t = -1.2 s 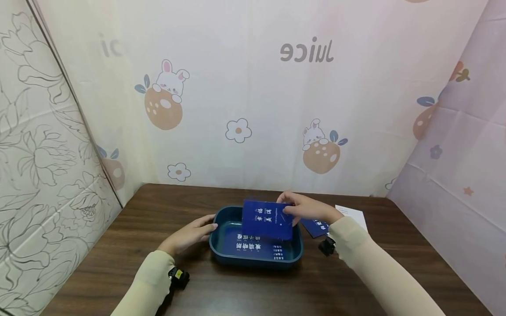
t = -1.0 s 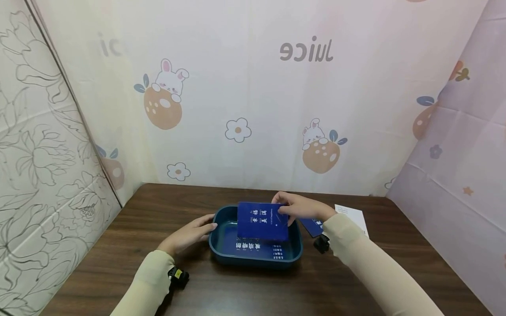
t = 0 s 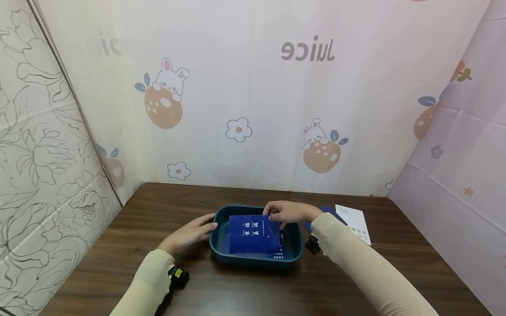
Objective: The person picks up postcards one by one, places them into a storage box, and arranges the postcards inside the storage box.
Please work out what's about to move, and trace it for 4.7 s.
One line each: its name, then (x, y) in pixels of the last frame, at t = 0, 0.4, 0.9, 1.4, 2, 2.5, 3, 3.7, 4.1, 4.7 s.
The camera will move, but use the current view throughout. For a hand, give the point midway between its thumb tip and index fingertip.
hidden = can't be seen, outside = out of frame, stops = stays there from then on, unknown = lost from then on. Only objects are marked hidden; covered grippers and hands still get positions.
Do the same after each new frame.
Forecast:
blue postcard with two lines of white text: (327, 211) (327, 211) (327, 211) (327, 211) (327, 211) (327, 211) (322, 222) stops
right hand: (274, 218) (275, 221) (277, 220) (298, 208) (327, 207) (336, 214) (340, 214) (341, 217) (344, 216) (344, 210)

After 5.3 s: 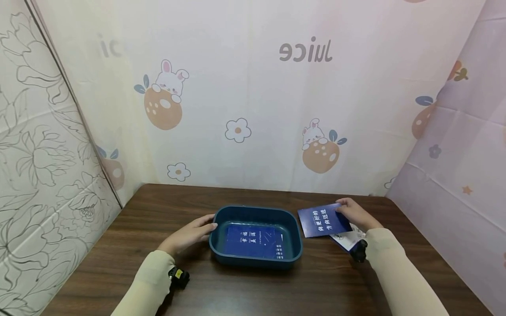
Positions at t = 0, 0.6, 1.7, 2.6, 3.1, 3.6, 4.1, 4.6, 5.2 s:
blue postcard with two lines of white text: (324, 220) (317, 211) (314, 199) (285, 210) (268, 218) (260, 223) (258, 232) (258, 236) (257, 241)
right hand: (347, 207) (338, 199) (337, 187) (307, 197) (289, 204) (281, 209) (278, 217) (278, 223) (279, 218)

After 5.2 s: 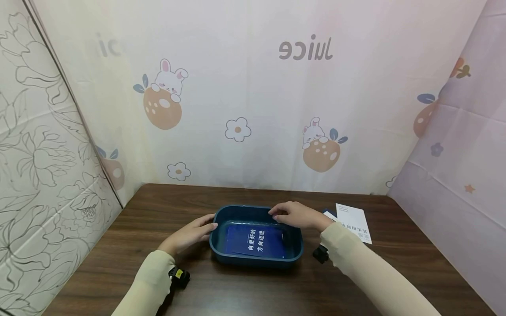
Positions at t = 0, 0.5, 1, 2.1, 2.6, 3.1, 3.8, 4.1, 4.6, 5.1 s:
white postcard with gray text: (354, 222) (354, 222) (354, 222) (352, 223) (352, 224) (353, 223) (357, 222) (360, 222) (355, 217) (340, 209)
right hand: (280, 217) (302, 207) (335, 209) (371, 223) (368, 223) (367, 223) (376, 219) (378, 219) (374, 211) (358, 203)

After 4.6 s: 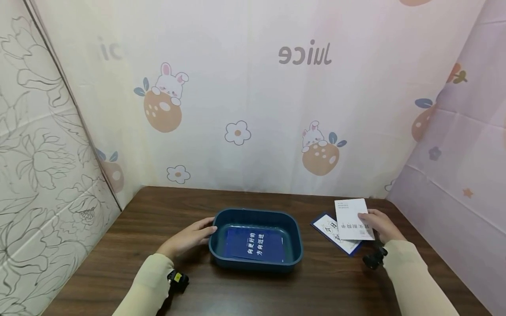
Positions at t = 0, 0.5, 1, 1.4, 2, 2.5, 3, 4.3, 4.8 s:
white postcard with gray text: (354, 219) (340, 212) (327, 200) (313, 196) (291, 204) (274, 215) (264, 224) (256, 241) (256, 244)
right hand: (373, 215) (357, 206) (342, 194) (328, 189) (303, 192) (282, 200) (269, 211) (260, 226) (266, 219)

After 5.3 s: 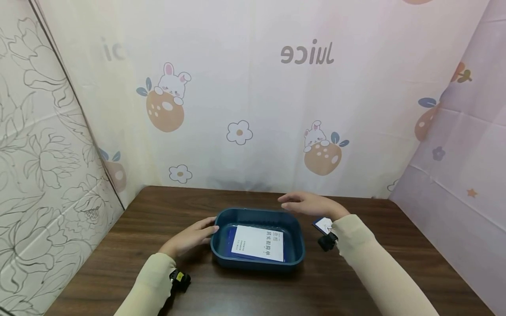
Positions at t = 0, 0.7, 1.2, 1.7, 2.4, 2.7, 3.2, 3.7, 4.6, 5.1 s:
white postcard with blue border: (325, 226) (325, 226) (325, 226) (339, 234) (339, 234) (339, 232) (336, 230) (332, 223) (311, 220) (294, 220)
right hand: (289, 205) (323, 213) (344, 222) (350, 229) (350, 229) (353, 223) (354, 217) (348, 208) (324, 204) (304, 205)

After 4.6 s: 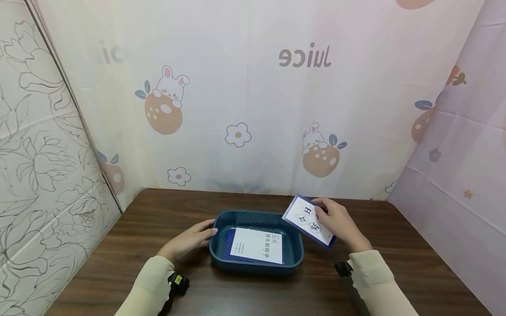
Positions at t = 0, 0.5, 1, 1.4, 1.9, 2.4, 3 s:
white postcard with blue border: (310, 221) (293, 222) (275, 224) (267, 228) (261, 239) (260, 240) (259, 245)
right hand: (323, 205) (303, 207) (283, 208) (272, 212) (265, 221) (264, 228) unknown

